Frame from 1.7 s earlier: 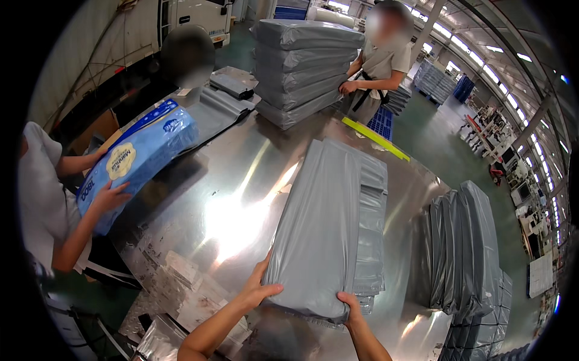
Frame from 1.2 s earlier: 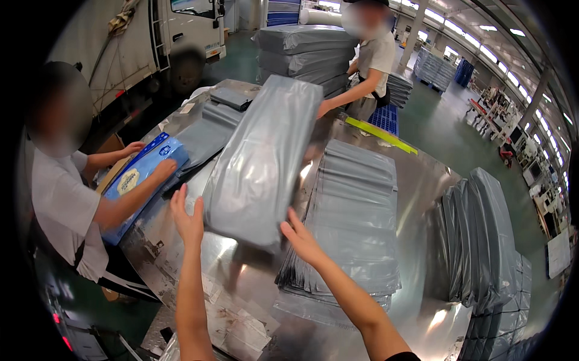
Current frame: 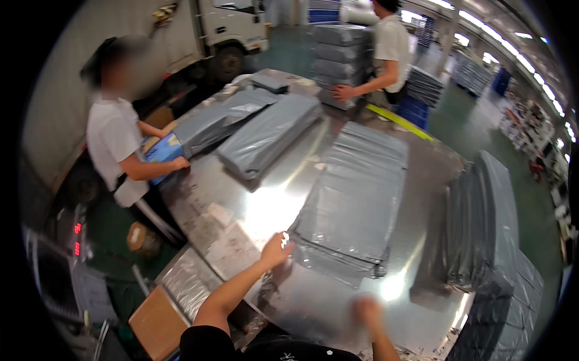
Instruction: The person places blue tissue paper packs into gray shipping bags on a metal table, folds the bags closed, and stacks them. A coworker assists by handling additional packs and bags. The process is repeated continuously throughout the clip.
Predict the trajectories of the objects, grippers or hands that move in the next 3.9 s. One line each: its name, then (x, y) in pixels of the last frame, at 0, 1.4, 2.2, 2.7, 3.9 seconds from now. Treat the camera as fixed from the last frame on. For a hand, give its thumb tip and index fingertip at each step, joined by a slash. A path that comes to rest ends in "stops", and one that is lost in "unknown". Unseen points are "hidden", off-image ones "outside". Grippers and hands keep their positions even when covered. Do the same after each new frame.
left hand: (293, 245)/(286, 232) outside/(229, 359) outside outside (100, 349)/(100, 347)
right hand: (359, 305)/(362, 303) (288, 326)/(293, 319) (278, 326)/(284, 320) (281, 328)/(288, 324) (315, 313)/(323, 308)

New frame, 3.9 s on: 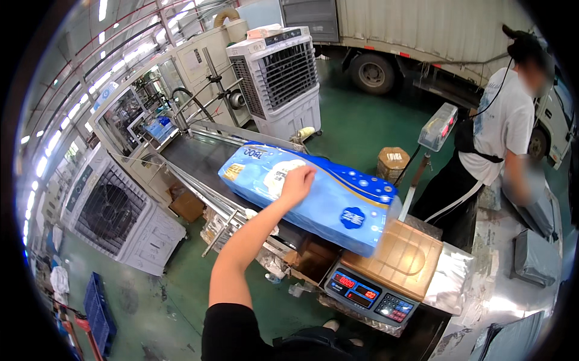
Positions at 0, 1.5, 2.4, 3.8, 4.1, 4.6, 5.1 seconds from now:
blue tissue paper pack: (309, 194) hidden outside outside hidden hidden hidden
gray plastic shipping bag: (518, 340) (518, 340) hidden outside hidden hidden outside

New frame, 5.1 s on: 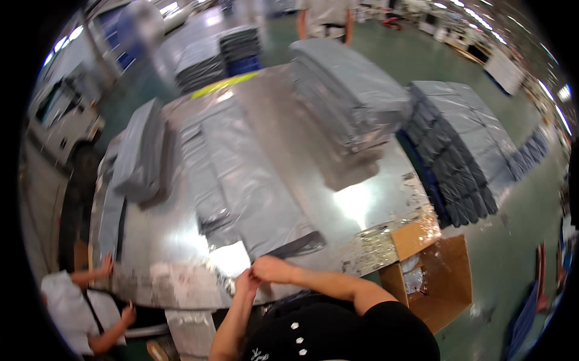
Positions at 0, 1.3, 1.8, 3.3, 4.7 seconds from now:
gray plastic shipping bag: (251, 183) (242, 189) (252, 200) (353, 27) (239, 102)
left hand: (249, 268)/(255, 267) (250, 269)/(251, 263) (248, 273)/(251, 275) (337, 184)/(327, 185) unknown
right hand: (260, 275)/(260, 273) (319, 234)/(317, 233) (320, 241)/(323, 241) (384, 77)/(387, 69) (345, 214)/(349, 212)

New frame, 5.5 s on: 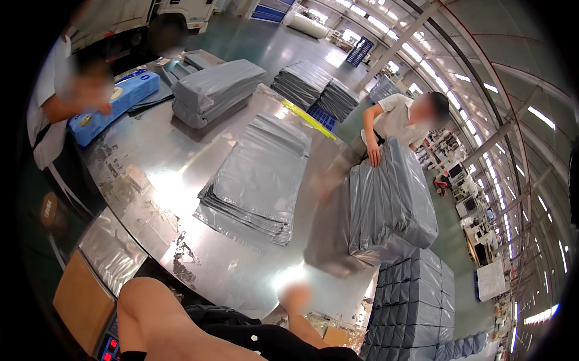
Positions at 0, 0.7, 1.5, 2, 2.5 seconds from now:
right hand: (294, 285)/(299, 284) (293, 285)/(296, 284) (284, 272)/(287, 274) (268, 252)/(273, 254) (275, 292)/(276, 292)

